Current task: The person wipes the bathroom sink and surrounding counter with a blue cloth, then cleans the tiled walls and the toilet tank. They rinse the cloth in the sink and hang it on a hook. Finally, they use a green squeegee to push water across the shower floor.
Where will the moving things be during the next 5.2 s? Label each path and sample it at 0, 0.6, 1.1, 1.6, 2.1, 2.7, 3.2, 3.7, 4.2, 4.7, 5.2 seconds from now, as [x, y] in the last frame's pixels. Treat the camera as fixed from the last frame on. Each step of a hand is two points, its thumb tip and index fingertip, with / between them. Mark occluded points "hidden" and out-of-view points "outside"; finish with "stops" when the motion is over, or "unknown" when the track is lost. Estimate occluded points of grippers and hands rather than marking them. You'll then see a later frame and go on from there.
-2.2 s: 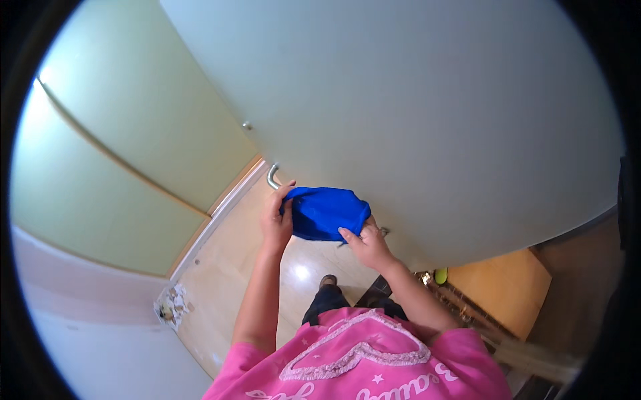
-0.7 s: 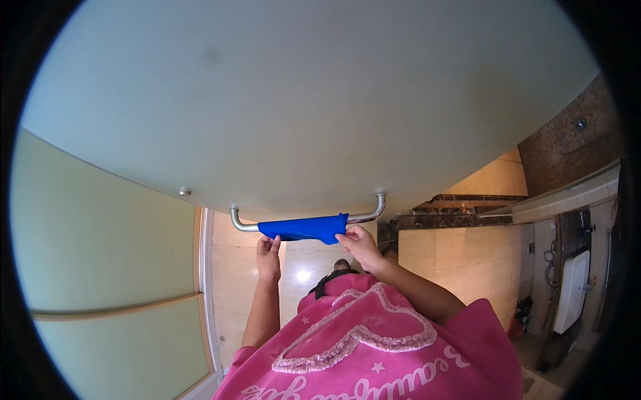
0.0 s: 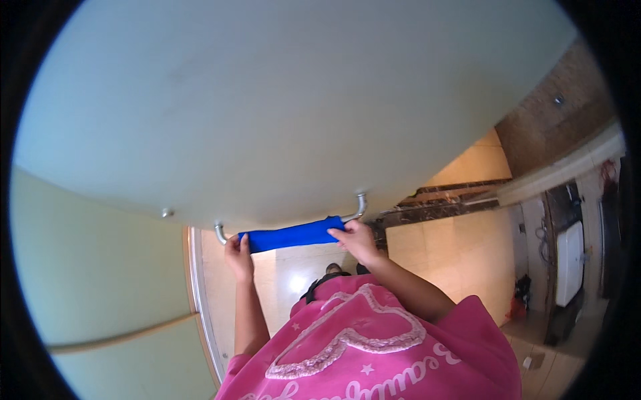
blue cloth: [291, 235] [291, 238] [289, 233] [266, 237] [282, 235] [282, 235] hidden hidden hidden hidden hidden
green long-handled floor brush (squeegee): hidden hidden hidden [415, 144] [415, 144] [417, 144] [439, 125] [488, 95] [491, 114] [481, 110] [468, 111]
left hand: [244, 236]/[241, 235] [264, 237]/[259, 232] [300, 245]/[291, 225] [376, 233]/[365, 218] [512, 180]/[495, 158] [465, 118]/[444, 118] [480, 80]/[477, 81] [530, 58]/[523, 63] [538, 55]/[537, 64] [496, 69]/[496, 74] [470, 73]/[464, 73]
right hand: [333, 227]/[338, 234] [341, 232]/[347, 233] [338, 229]/[334, 220] [407, 230]/[404, 225] [518, 233]/[515, 230] [518, 187]/[515, 187] [492, 143]/[488, 145] [487, 95]/[482, 103] [501, 91]/[502, 91] [482, 95]/[482, 94] [465, 92]/[463, 91]

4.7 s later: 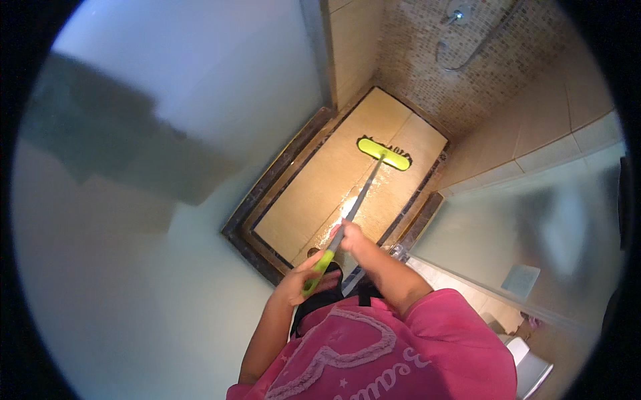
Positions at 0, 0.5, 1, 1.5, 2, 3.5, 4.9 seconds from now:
green long-handled floor brush (squeegee): [357, 205] [342, 198] [372, 160] [405, 121] [328, 164] [342, 124] [421, 151]
left hand: [320, 272]/[329, 257] [288, 260]/[280, 268] [332, 190]/[322, 197] [392, 117]/[381, 122] [259, 183]/[254, 190] [287, 128]/[284, 128] [407, 150]/[405, 148]
right hand: [341, 219]/[338, 222] [313, 219]/[310, 223] [348, 172]/[345, 178] [397, 111]/[393, 115] [294, 173]/[290, 177] [313, 130]/[311, 134] [413, 142]/[409, 145]

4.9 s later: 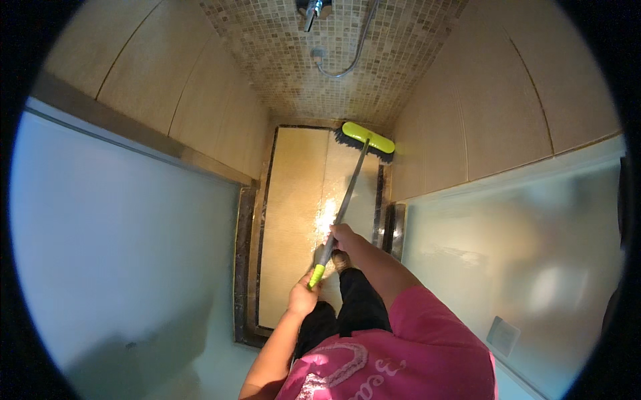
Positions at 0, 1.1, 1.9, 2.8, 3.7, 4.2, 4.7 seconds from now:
green long-handled floor brush (squeegee): [346, 202] [294, 321] [326, 223] [261, 354] [252, 277] [257, 345] [275, 390]
left hand: [319, 281]/[317, 271] outside/[259, 398] [309, 302]/[304, 290] outside [268, 351]/[261, 343] outside outside
right hand: [328, 225]/[326, 231] [272, 357]/[272, 357] [317, 238]/[316, 246] [268, 380]/[266, 383] [264, 291]/[268, 292] [277, 350]/[279, 350] [300, 391]/[305, 393]

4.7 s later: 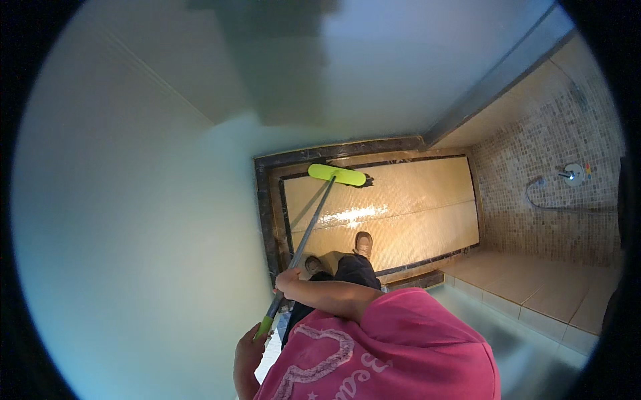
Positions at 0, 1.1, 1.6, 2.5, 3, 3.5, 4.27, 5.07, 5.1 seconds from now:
green long-handled floor brush (squeegee): [303, 243] [427, 189] [411, 187] [236, 234] [224, 238] [227, 272] [227, 238] [292, 280] [295, 284]
left hand: [267, 334]/[263, 327] [398, 247]/[388, 231] [386, 234]/[376, 225] [208, 295]/[207, 289] [206, 302]/[201, 302] [221, 350]/[221, 352] [213, 314]/[203, 305] [324, 352]/[314, 352] [331, 356]/[321, 357]
right hand: [288, 268]/[283, 274] [408, 194]/[404, 197] [401, 193]/[397, 196] [251, 236]/[251, 240] [240, 244]/[239, 247] [247, 283]/[251, 281] [245, 241]/[248, 241] [311, 279]/[312, 279] [315, 284]/[316, 284]

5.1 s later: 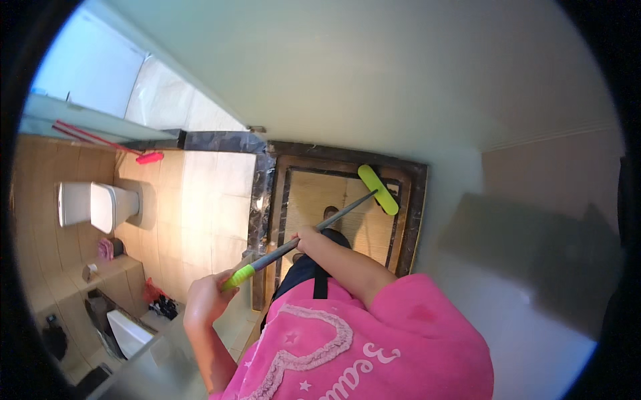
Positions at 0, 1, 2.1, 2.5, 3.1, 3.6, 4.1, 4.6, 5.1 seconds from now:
green long-handled floor brush (squeegee): [317, 228] [263, 276] [250, 249] [256, 275] [277, 336] [277, 378] [259, 347] [260, 327] [290, 370]
left hand: [240, 291]/[236, 273] [224, 377]/[211, 356] [209, 324]/[199, 311] [247, 358]/[234, 349] outside outside outside [260, 398]/[253, 392] outside
right hand: [302, 229]/[302, 230] [273, 269]/[274, 272] [263, 242]/[262, 244] [272, 261]/[270, 265] [294, 324]/[293, 322] [295, 364]/[296, 363] [276, 326]/[277, 330] [273, 296]/[273, 299] [299, 340]/[301, 343]

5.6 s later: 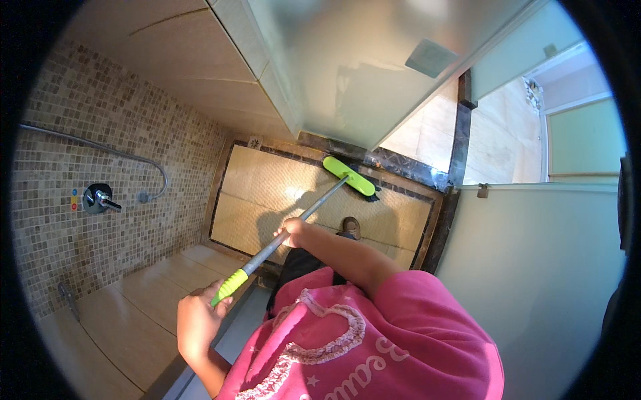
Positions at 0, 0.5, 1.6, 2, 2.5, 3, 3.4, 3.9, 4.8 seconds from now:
green long-handled floor brush (squeegee): [292, 227] [357, 251] [281, 214] [246, 197] [235, 179] [238, 186] [251, 192] [280, 200] [437, 226]
left hand: [231, 301]/[221, 282] [298, 332]/[293, 306] [222, 287]/[213, 272] [182, 257]/[176, 244] [175, 240]/[166, 226] [188, 251]/[178, 237] [212, 261]/[198, 250] [255, 304]/[235, 281] [437, 255]/[439, 235]
right hand: [284, 225]/[284, 223] [342, 236]/[340, 237] [271, 220]/[271, 220] [240, 205]/[239, 207] [228, 190]/[228, 192] [233, 197]/[233, 197] [244, 199]/[243, 200] [271, 196]/[270, 199] [422, 215]/[425, 219]

